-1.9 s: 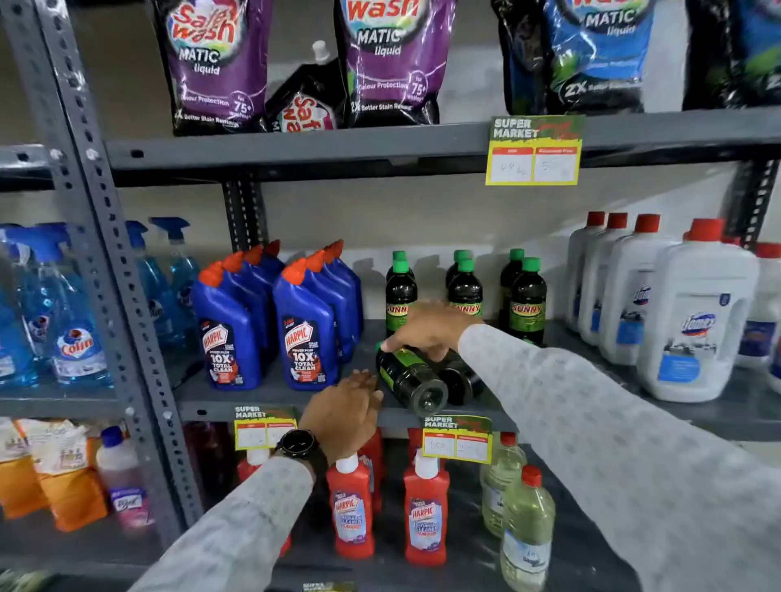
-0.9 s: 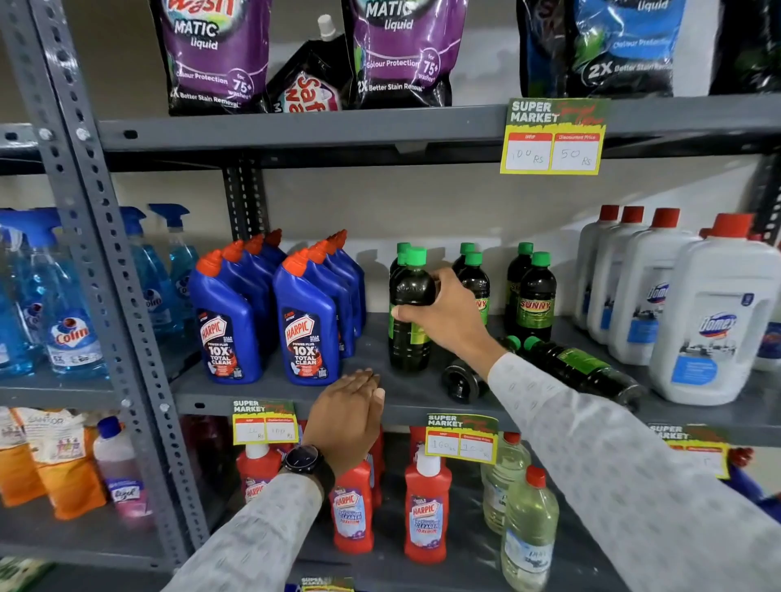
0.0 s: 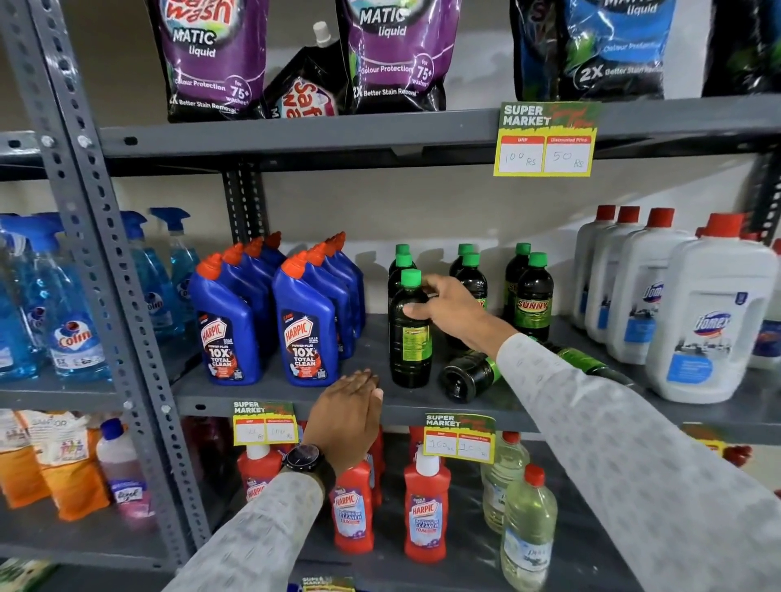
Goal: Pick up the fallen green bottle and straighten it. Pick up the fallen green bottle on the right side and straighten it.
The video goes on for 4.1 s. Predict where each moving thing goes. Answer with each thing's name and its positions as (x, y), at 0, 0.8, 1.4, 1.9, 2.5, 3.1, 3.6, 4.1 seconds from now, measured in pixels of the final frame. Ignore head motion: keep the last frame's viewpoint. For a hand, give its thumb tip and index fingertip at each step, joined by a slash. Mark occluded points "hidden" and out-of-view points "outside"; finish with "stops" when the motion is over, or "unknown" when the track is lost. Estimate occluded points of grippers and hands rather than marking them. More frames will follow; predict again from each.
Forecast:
dark Sunny bottle with green cap: (473, 372) (473, 372) (473, 372) (479, 370) (504, 308) (511, 335) stops
right hand: (403, 313)/(408, 290) (400, 309)/(421, 287) (397, 313)/(421, 290) (469, 344)/(497, 339) (486, 296)/(518, 276) (497, 339)/(522, 300) (499, 306)/(519, 295) (503, 313)/(518, 293)

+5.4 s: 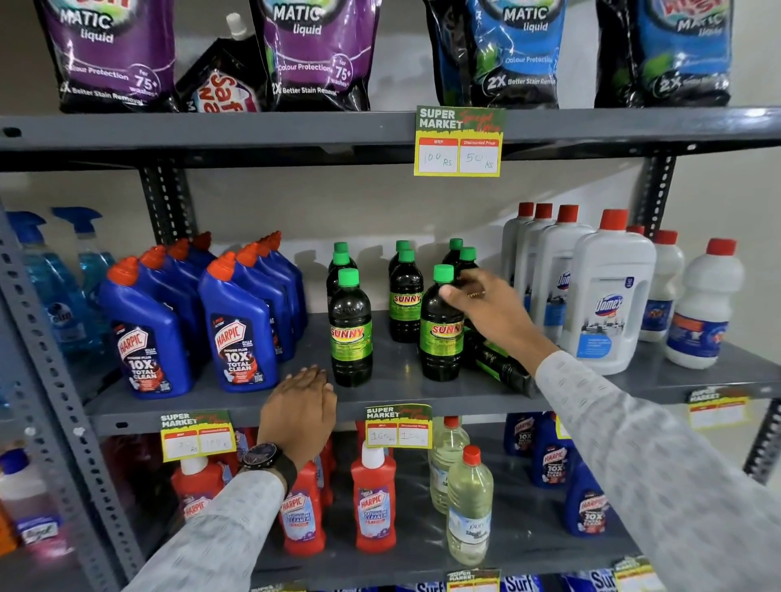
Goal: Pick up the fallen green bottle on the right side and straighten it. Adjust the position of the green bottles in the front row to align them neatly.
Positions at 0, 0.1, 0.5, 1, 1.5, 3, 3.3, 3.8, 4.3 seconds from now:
dark Sunny bottle with green cap: (442, 326) (442, 327) (442, 327) (442, 327) (442, 327) (442, 327) (442, 327) (427, 329) (423, 329)
dark Sunny bottle with green cap: (500, 364) (500, 364) (509, 360) (532, 322) (529, 328) (528, 328) (528, 329) (509, 326) (509, 326)
left hand: (327, 387)/(319, 379) (327, 387)/(319, 379) (327, 386)/(319, 377) (330, 387)/(322, 379) (329, 386)/(319, 378) (327, 386)/(319, 376) (329, 387)/(321, 376) (344, 375)/(325, 343) (342, 371)/(332, 345)
right hand: (441, 290)/(457, 276) (466, 292)/(479, 287) (490, 361)/(514, 337) (510, 335)/(541, 313) (526, 298)/(540, 282) (509, 306)/(534, 288) (520, 312)/(542, 295) (416, 370)/(448, 333) (417, 367)/(443, 336)

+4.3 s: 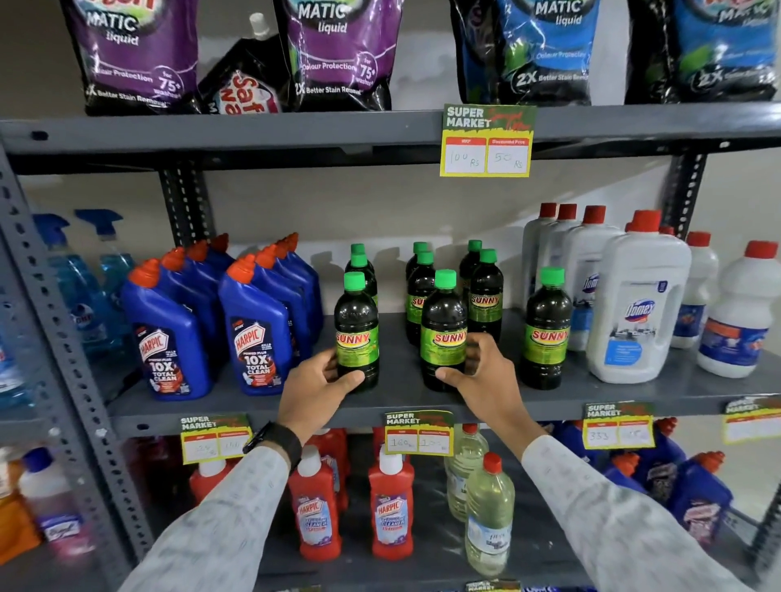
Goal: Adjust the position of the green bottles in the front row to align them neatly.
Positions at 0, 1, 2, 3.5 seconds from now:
dark Sunny bottle with green cap: (547, 332) (547, 332) (550, 332) (527, 333)
left hand: (361, 376)/(350, 349) (364, 378)/(351, 346) (343, 395)/(333, 391) (345, 393)/(334, 389)
right hand: (437, 373)/(464, 340) (430, 378)/(460, 335) (524, 372)/(554, 343) (512, 381)/(532, 344)

